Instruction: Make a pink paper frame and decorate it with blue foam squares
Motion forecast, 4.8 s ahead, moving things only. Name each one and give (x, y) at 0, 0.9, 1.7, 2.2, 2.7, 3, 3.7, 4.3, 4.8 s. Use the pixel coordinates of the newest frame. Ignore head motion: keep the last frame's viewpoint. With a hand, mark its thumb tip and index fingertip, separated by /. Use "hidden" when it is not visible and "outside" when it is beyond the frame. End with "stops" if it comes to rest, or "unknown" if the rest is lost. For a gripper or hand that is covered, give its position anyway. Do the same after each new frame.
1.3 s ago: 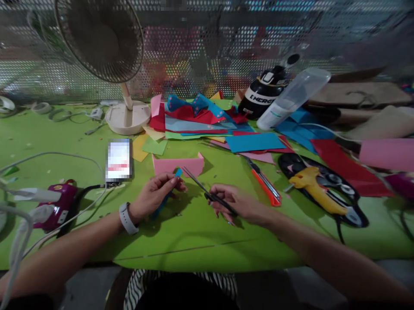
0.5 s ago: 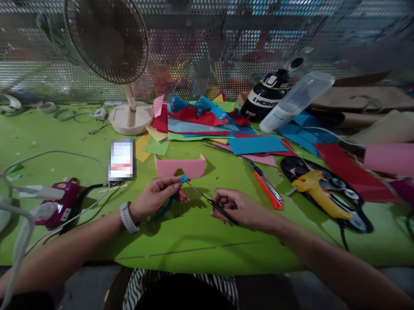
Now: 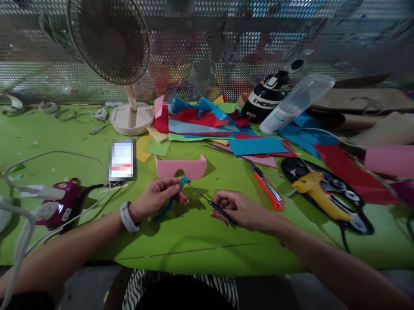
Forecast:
left hand: (183, 186)/(189, 184) (184, 187)/(185, 192) (186, 187)/(185, 194) (183, 183)/(184, 189) (185, 188)/(186, 191) stops
right hand: (207, 219)/(217, 211) (207, 215)/(219, 212) (207, 216)/(219, 214) (210, 208)/(218, 211) (207, 222)/(218, 215) (207, 224)/(219, 216) (207, 223)/(220, 216) (207, 212)/(221, 212) (207, 213)/(220, 212)

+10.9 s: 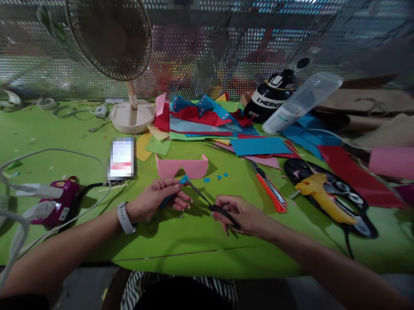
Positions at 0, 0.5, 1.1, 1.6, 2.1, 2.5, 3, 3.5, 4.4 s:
blue foam strip: (174, 192) (174, 193) (173, 193) (180, 188) (182, 183) (181, 180) (184, 182) (184, 182) (182, 178)

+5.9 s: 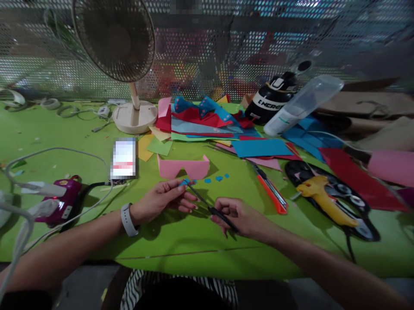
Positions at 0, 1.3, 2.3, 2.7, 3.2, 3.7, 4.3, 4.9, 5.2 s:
black-handled scissors: (212, 209) (215, 201) (214, 206) (213, 206) (214, 203) (214, 201) (214, 207) stops
left hand: (187, 188)/(191, 188) (183, 182)/(190, 184) (184, 184)/(191, 187) (184, 185)/(192, 187) (183, 182)/(190, 188) (182, 180)/(188, 185) (185, 185)/(189, 191) stops
right hand: (206, 222)/(219, 219) (209, 211)/(220, 213) (207, 217)/(219, 215) (207, 217)/(220, 215) (206, 211)/(219, 214) (208, 211)/(219, 214) (207, 220)/(219, 216) stops

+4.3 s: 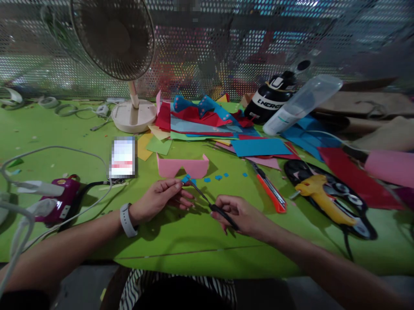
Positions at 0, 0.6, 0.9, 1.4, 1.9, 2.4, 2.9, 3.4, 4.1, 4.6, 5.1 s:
black-handled scissors: (213, 207) (212, 207) (214, 204) (213, 207) (213, 209) (212, 208) (213, 209) (213, 209) (222, 194) (219, 190) (221, 186)
left hand: (184, 185)/(188, 190) (185, 185)/(188, 190) (183, 183)/(189, 187) (182, 183)/(187, 189) (183, 185)/(189, 191) (182, 184)/(188, 190) (183, 184)/(189, 191) (178, 177)/(183, 189) (193, 201)/(199, 190) (205, 219)/(208, 187) (205, 207)/(207, 182)
right hand: (207, 219)/(218, 216) (206, 218)/(219, 216) (206, 216)/(220, 213) (207, 222)/(220, 216) (207, 223)/(220, 218) (207, 222)/(220, 217) (207, 223)/(219, 218) (208, 224)/(221, 218) (218, 207)/(229, 204) (217, 200)/(223, 199) (219, 199)/(225, 197)

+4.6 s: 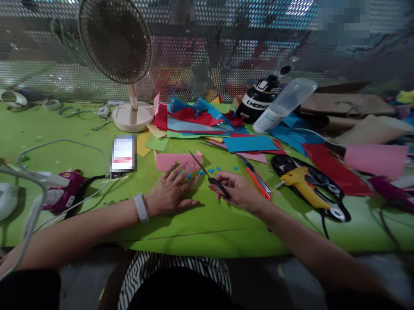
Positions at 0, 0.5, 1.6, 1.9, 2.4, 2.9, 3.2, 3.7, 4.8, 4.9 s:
black-handled scissors: (210, 179) (212, 176) (219, 165) (221, 163) (215, 167) stops
small blue foam piece: hidden hidden (203, 172) (204, 173) (208, 180) (207, 182) stops
left hand: (199, 207)/(201, 179) (198, 196)/(200, 175) (203, 177)/(201, 179) (205, 178)/(201, 178) (207, 182)/(203, 182) (207, 184)/(203, 185) (208, 186)/(204, 186) (211, 194)/(204, 187) (210, 184)/(204, 189) (210, 185)/(205, 190)
right hand: (207, 187)/(215, 188) (209, 185)/(216, 186) (211, 180)/(217, 171) (215, 181)/(226, 161) (213, 183)/(217, 151) (212, 185)/(212, 154) (211, 186)/(210, 158) (211, 185)/(211, 158) stops

